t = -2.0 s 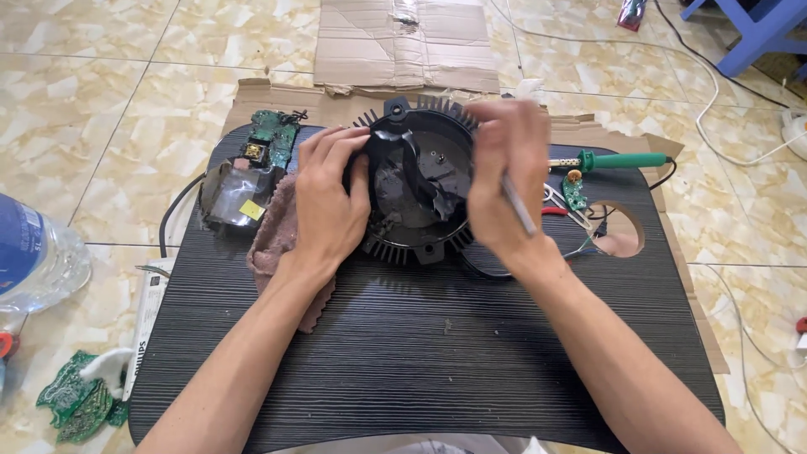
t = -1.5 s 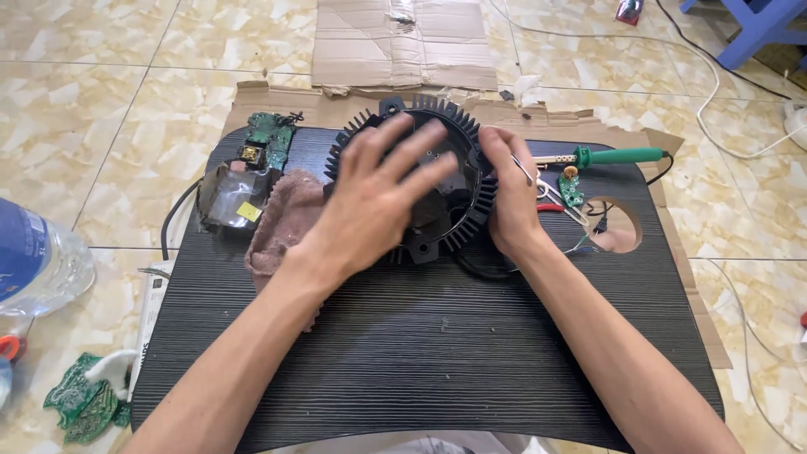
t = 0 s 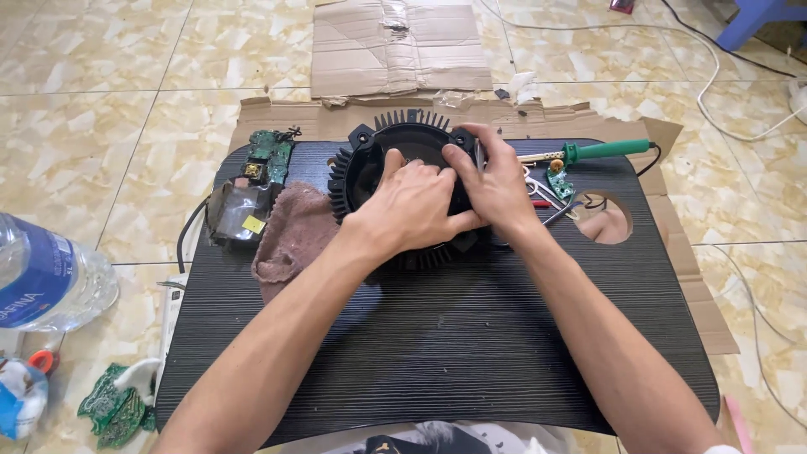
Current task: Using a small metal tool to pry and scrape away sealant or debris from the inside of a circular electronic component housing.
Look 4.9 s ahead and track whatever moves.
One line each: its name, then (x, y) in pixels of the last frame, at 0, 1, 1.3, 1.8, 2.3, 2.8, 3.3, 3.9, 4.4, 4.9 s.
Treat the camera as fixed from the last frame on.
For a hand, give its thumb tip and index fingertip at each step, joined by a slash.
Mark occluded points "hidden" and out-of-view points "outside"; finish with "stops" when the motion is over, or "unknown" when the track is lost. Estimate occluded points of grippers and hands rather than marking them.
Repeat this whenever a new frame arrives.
metal tweezers: (479, 154) (487, 141) (484, 147) (478, 142) (479, 145) (476, 142) (476, 141) (471, 138) stops
black plastic liner ring: (372, 170) (431, 217) (431, 224) (438, 223) (388, 188) (435, 219) (365, 130) (308, 135) (313, 117) (329, 103)
left hand: (482, 221)/(440, 196) (448, 206)/(439, 209) (438, 207)/(429, 216) (439, 188)/(436, 189) (482, 222)/(469, 199) (449, 216)/(438, 216) (327, 97)/(340, 119) (232, 137)/(273, 138) (254, 139)/(286, 138) (287, 114)/(302, 121)
right hand: (445, 150)/(455, 129) (453, 151)/(464, 116) (447, 155)/(453, 117) (450, 152)/(455, 116) (449, 156)/(454, 117) (448, 152)/(452, 113) (444, 150)/(445, 113) (442, 155)/(444, 118) stops

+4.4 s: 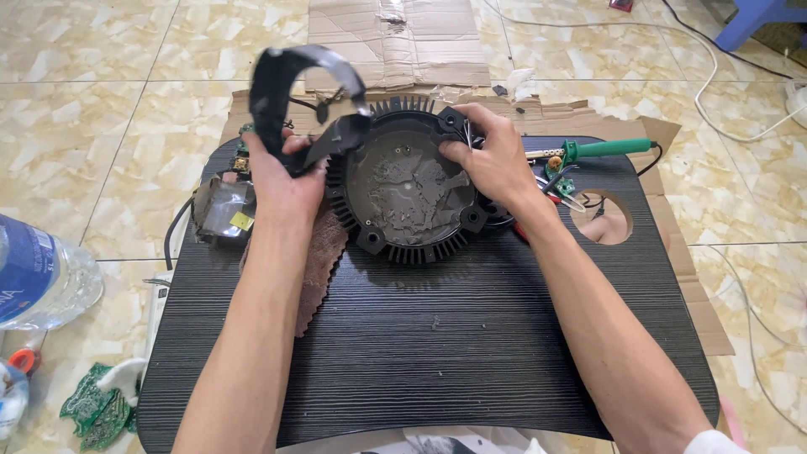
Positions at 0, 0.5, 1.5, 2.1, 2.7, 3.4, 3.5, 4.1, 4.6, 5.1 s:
round black finned housing: (406, 179) (408, 179) (413, 178) (410, 164) (409, 164) (410, 164) (404, 156) (345, 72) (423, 74) (414, 67)
metal tweezers: (468, 134) (468, 133) (480, 119) (489, 173) (470, 175) (511, 138) (502, 144) (462, 170) (471, 178) (469, 179)
black plastic liner ring: (306, 107) (323, 92) hidden hidden hidden hidden hidden hidden hidden hidden
left hand: (245, 129)/(279, 128) (280, 103)/(295, 111) (368, 148)/(364, 115) (355, 144)/(339, 117) (354, 147)/(339, 120) (357, 178)/(357, 155) (351, 174)/(351, 151) (317, 95)/(259, 49) (405, 92)/(415, 38) (373, 79)/(394, 33)
right hand: (440, 152)/(444, 114) (442, 151)/(445, 114) (463, 127)/(468, 100) (461, 162)/(450, 146) (448, 154)/(436, 157) (479, 119)/(486, 100) (467, 132)/(478, 108) (447, 164)/(449, 153) stops

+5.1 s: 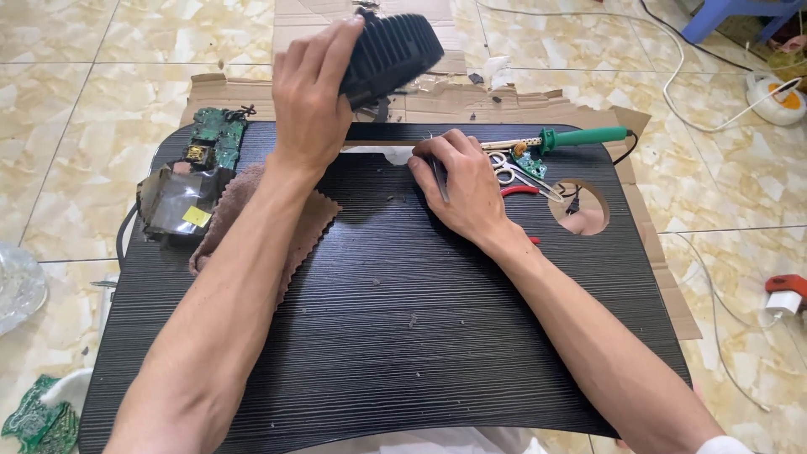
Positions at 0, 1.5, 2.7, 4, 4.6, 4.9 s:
round black finned housing: (382, 57) (406, 162) (405, 177) stops
metal tweezers: (439, 177) (510, 150) (423, 215) (421, 203) (413, 219) (410, 212)
left hand: (338, 68)/(359, 19) (347, 138)/(325, 135) (345, 146)/(352, 116) (349, 166)/(364, 140) stops
right hand: (414, 162)/(417, 154) (456, 149)/(480, 112) (397, 216)/(387, 211) (390, 209)/(389, 200) (383, 229)/(385, 224) (382, 225)/(385, 223)

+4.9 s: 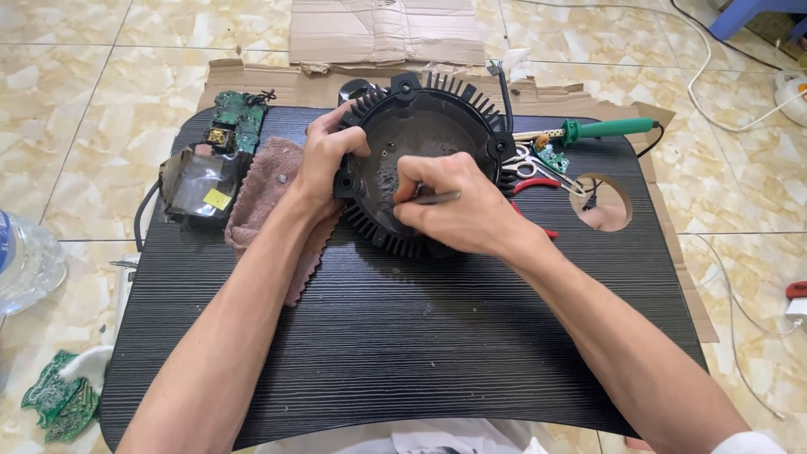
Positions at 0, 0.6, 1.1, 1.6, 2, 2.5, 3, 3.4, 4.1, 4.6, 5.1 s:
metal tweezers: (431, 198) (439, 205) (438, 211) (447, 205) (430, 205) (468, 178) (469, 173) (471, 167) (466, 185) stops
left hand: (364, 147)/(380, 122) (367, 146)/(381, 117) (367, 148)/(381, 117) (362, 145)/(379, 123) (363, 144)/(379, 122) (360, 148)/(380, 94) (370, 149)/(375, 94) (367, 156)/(373, 95) (372, 169)/(375, 101) stops
right hand: (403, 211)/(405, 208) (407, 213)/(410, 208) (408, 229)/(407, 222) (412, 211)/(400, 216) (417, 222)/(401, 221) (440, 182)/(428, 169) (437, 174)/(427, 163) (436, 168)/(429, 157) (435, 173)/(431, 175) stops

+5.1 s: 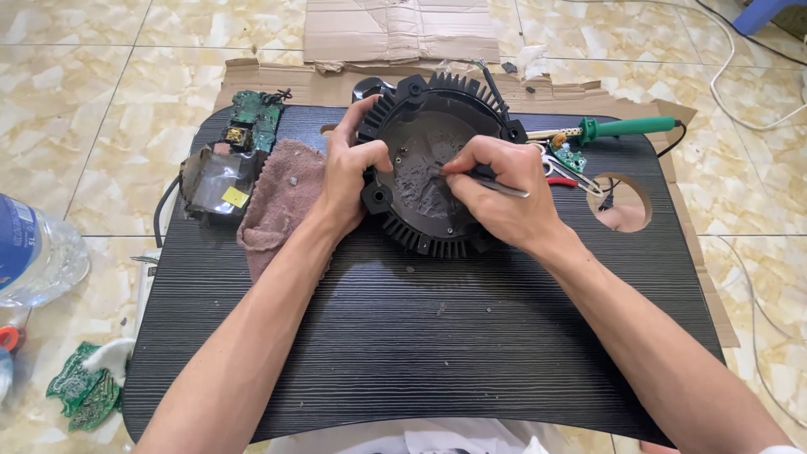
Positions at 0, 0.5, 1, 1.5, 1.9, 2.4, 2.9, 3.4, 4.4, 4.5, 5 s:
round black finned housing: (441, 164) (441, 165) (440, 162) (442, 164) (442, 165) (441, 164) (441, 163) (442, 166) (420, 166) stops
metal tweezers: (488, 183) (486, 188) (482, 186) (488, 187) (479, 183) (480, 184) (482, 174) (485, 183) (458, 195) (458, 186) (469, 174)
left hand: (386, 166)/(390, 99) (384, 166)/(388, 99) (382, 166)/(386, 98) (383, 165)/(385, 97) (385, 166)/(387, 98) (385, 166)/(386, 98) (384, 165)/(386, 96) (386, 169)/(389, 100) (378, 123)/(356, 101) (382, 121)/(371, 105) (386, 132)/(367, 103)
right hand: (452, 177)/(447, 173) (448, 185)/(443, 178) (445, 184)/(440, 180) (451, 182)/(448, 181) (440, 178)/(433, 174) (448, 175)/(442, 175) (444, 169)/(439, 161) (456, 169)/(451, 168) (429, 183)/(420, 169) (422, 180)/(421, 156) (436, 164)/(434, 155)

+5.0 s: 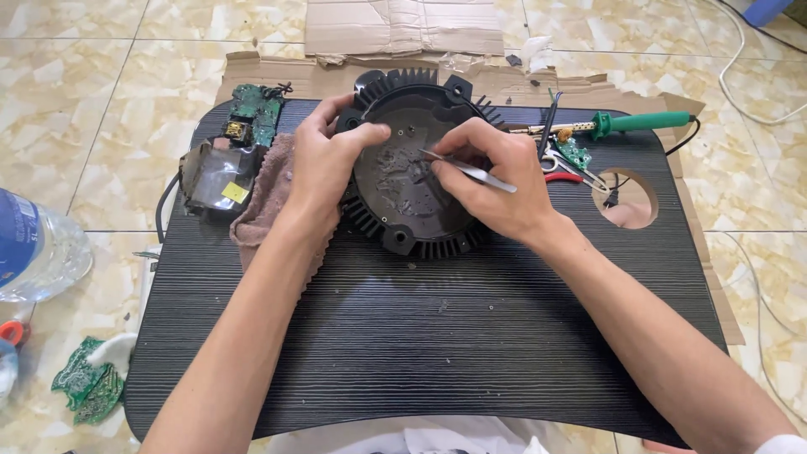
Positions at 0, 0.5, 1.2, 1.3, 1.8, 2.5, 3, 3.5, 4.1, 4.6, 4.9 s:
metal tweezers: (473, 172) (468, 189) (455, 182) (455, 180) (453, 181) (459, 186) (470, 183) (444, 188) (455, 184) (443, 211) (453, 197)
left hand: (388, 129)/(369, 99) (379, 136)/(384, 97) (366, 155)/(382, 107) (368, 154)/(386, 104) (366, 157)/(385, 105) (365, 161)/(380, 96) (367, 160)/(383, 91) (363, 156)/(383, 102) (362, 155)/(380, 102) (363, 158)/(376, 90) (365, 158)/(377, 92)
right hand: (439, 162)/(436, 152) (430, 187)/(430, 175) (413, 182)/(412, 175) (412, 181)/(411, 173) (413, 181)/(416, 174) (422, 176)/(426, 181) (428, 168)/(435, 166) (408, 181)/(417, 182) (418, 178)/(425, 179) (412, 182)/(412, 200) (410, 185)/(418, 191)

